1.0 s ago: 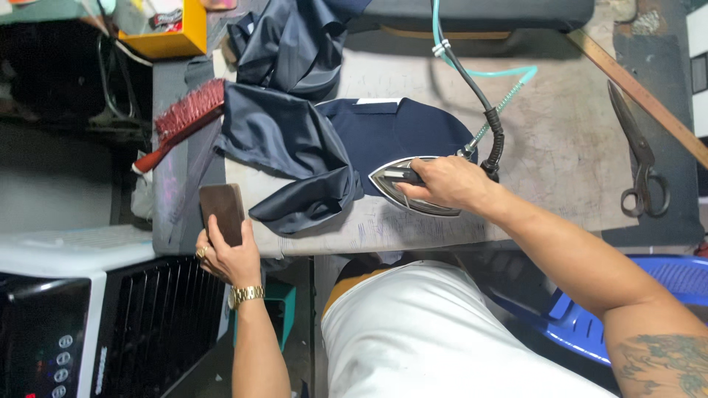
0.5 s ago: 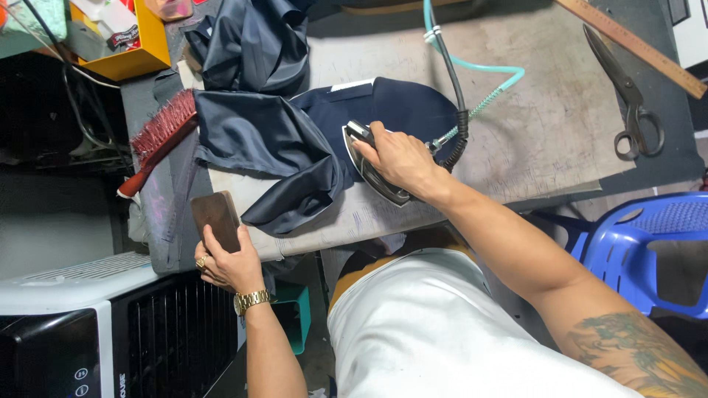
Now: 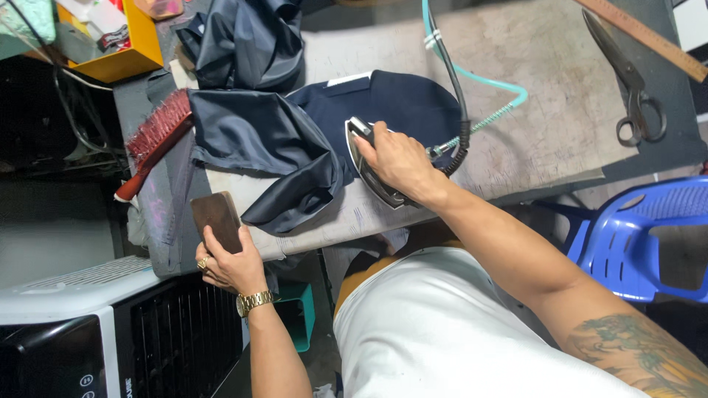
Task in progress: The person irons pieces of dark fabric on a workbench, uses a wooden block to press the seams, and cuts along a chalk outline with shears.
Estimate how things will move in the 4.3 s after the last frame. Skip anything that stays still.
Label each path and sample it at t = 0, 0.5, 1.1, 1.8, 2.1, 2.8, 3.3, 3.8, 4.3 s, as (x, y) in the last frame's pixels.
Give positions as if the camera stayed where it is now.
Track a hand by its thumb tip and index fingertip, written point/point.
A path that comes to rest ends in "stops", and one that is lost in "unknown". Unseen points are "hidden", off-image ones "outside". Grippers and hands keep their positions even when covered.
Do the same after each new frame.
steam iron with black handle: (384, 164) (384, 173) (438, 155) (375, 135) (383, 147) (383, 171) (385, 162) (381, 171) (403, 158)
right hand: (356, 141)/(379, 145) (359, 150)/(377, 152) (424, 139)/(448, 136) (354, 125)/(372, 105) (361, 141)/(377, 124) (361, 153)/(381, 150) (368, 138)/(383, 132) (358, 152)/(376, 137) (385, 147)/(401, 131)

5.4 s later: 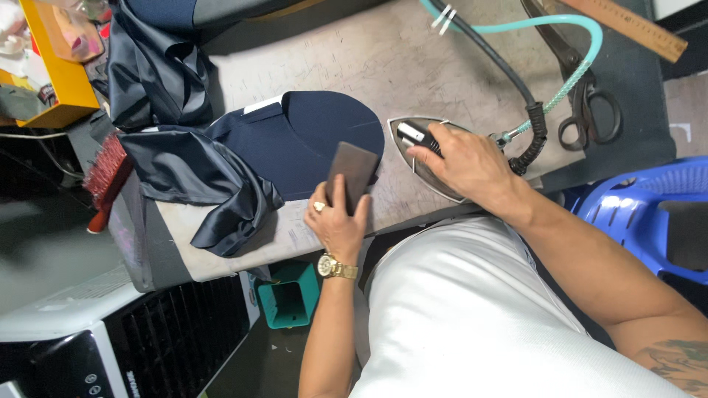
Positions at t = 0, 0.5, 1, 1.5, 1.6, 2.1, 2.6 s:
steam iron with black handle: (441, 156) (453, 71) (455, 53) (465, 54) stops
brown wooden pressing block: (350, 179) (323, 189) (356, 162) (501, 168) (500, 166) (486, 171) (486, 171)
large black tailor's shears: (575, 77) (575, 77) (575, 77) (585, 86) (588, 89) (498, 200) (394, 246)
left hand: (366, 198)/(340, 177) (348, 196)/(317, 190) (380, 182)/(350, 162) (486, 203)/(498, 166) (471, 201)/(478, 176) (356, 213)/(365, 206) (363, 199)/(360, 177)
right hand: (413, 152)/(428, 132) (423, 42)/(448, 40) (478, 77)/(480, 53) (582, 136)/(587, 123) (583, 144)/(586, 128) (482, 252)/(480, 243) (395, 287)/(402, 299)

